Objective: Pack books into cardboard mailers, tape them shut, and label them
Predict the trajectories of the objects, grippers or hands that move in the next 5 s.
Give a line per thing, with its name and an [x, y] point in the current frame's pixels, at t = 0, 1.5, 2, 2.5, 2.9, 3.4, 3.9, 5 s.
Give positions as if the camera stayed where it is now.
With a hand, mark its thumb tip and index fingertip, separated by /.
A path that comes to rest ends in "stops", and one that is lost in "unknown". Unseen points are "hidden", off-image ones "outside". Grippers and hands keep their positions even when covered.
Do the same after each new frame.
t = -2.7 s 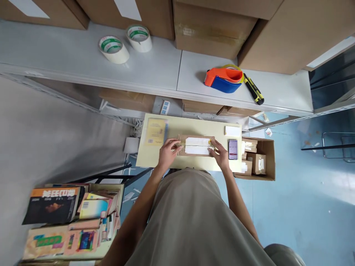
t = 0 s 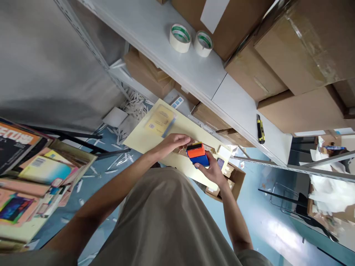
small cardboard mailer box: [187, 149] [192, 150] [193, 148] [196, 153] [199, 153] [200, 157] [195, 156] [187, 152]
orange and blue tape dispenser: [198, 155] [200, 148] [195, 146] [198, 150] [203, 153] [212, 160] [210, 162] [217, 169]
left hand: [191, 139]/[193, 144] [179, 140]/[178, 145] [181, 143]/[181, 142] [188, 153]/[195, 142] [189, 152]/[192, 144] [189, 154]/[193, 146] [190, 149]/[187, 148] [181, 142]/[178, 142]
right hand: [194, 163]/[198, 157] [191, 146]/[208, 156] [186, 143]/[200, 153] [191, 149]/[205, 157] [197, 152]/[211, 160] [203, 159]/[216, 165] [202, 160]/[210, 163] [215, 168]/[218, 170]

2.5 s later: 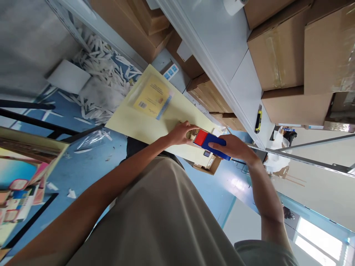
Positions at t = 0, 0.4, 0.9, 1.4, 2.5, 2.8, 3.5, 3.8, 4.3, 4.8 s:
small cardboard mailer box: [194, 137] [196, 137] [197, 141] [192, 140] [184, 136] [186, 136] [202, 141] [202, 141] [202, 141] [198, 138]
orange and blue tape dispenser: [211, 143] [214, 146] [216, 149] [211, 148] [214, 153] [212, 150] [240, 135] [265, 108] [251, 98] [251, 98]
left hand: [192, 141]/[199, 129] [191, 139]/[194, 131] [191, 141]/[194, 133] [192, 136]/[188, 134] [182, 128]/[178, 127] [184, 128]/[180, 127] [239, 139]/[247, 134] [252, 125]/[270, 117] [200, 123]/[199, 115] [186, 131]/[181, 135]
right hand: [207, 144]/[218, 150] [210, 146]/[222, 152] [208, 147]/[218, 153] [205, 148]/[210, 149] [212, 152]/[213, 153] [207, 149]/[208, 149] [238, 143]/[237, 139] [257, 117]/[260, 110] [241, 123]/[248, 116] [211, 143]/[206, 141]

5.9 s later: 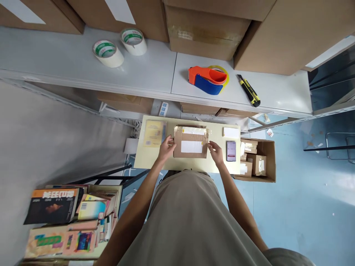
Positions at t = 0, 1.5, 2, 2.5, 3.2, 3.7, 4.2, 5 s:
yellow book in plastic wrap: [155, 134] [155, 134] [155, 134] [145, 130] [180, 126] [199, 138] [200, 144] [193, 143]
left hand: [174, 144]/[173, 136] [157, 140]/[157, 140] [150, 142]/[149, 138] [142, 134]/[147, 139] [169, 134]/[169, 128] [191, 140]/[193, 134] [192, 145]/[197, 141] [186, 147]/[188, 147]
right hand: [208, 143]/[208, 142] [187, 142]/[189, 140] [160, 139]/[163, 138] [149, 137]/[151, 133] [190, 143]/[189, 137] [213, 145]/[212, 138] [214, 145]/[213, 138] [219, 145]/[218, 144]

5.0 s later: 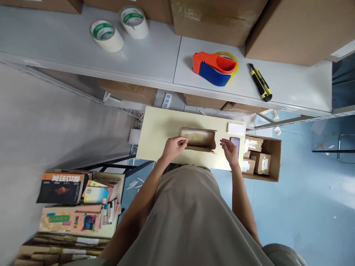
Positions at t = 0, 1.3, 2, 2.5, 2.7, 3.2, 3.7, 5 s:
left hand: [187, 141]/[189, 141] [179, 137]/[180, 139] [179, 138]/[180, 140] [181, 138]/[182, 140] stops
right hand: [222, 142]/[221, 140] [211, 141]/[211, 139] stops

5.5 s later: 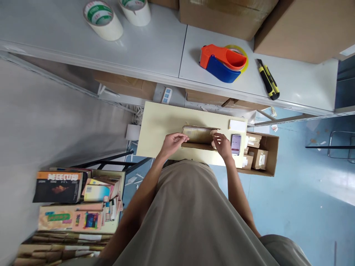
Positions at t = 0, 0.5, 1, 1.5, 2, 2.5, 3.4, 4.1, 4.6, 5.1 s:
orange and blue tape dispenser: [224, 63] [224, 63] [224, 63] [224, 63] [224, 63] [224, 63] [224, 63] [224, 63] [221, 63] [210, 94]
left hand: [188, 136]/[187, 138] [188, 137]/[187, 138] [178, 132]/[175, 129] [189, 137]/[188, 134] [189, 144]/[185, 129] [187, 136]/[187, 131] [184, 132]/[185, 131] [181, 133]/[185, 132] [212, 86]/[217, 77] [194, 120]/[198, 118]
right hand: [214, 136]/[212, 135] [214, 134]/[212, 134] [215, 132]/[214, 129] [216, 130]/[219, 119] [214, 138]/[214, 129] [212, 141]/[213, 134] [214, 138]/[213, 135] [214, 139]/[212, 138] [220, 73]/[226, 57] [207, 104]/[214, 99]

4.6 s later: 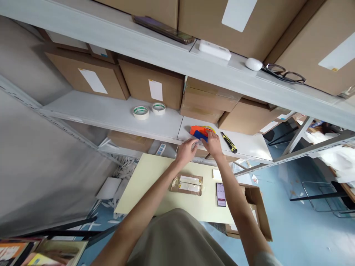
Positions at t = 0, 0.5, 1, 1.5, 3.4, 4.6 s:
orange and blue tape dispenser: [202, 133] [198, 149] [189, 175] [182, 192] hidden [200, 184]
left hand: [197, 144]/[200, 140] [187, 165]/[189, 164] [181, 186]/[182, 184] [168, 180]/[173, 181] [167, 178]/[169, 183] [177, 179]/[175, 181]
right hand: [202, 138]/[204, 131] [195, 155]/[200, 152] [183, 180]/[186, 179] [178, 200]/[184, 193] unknown

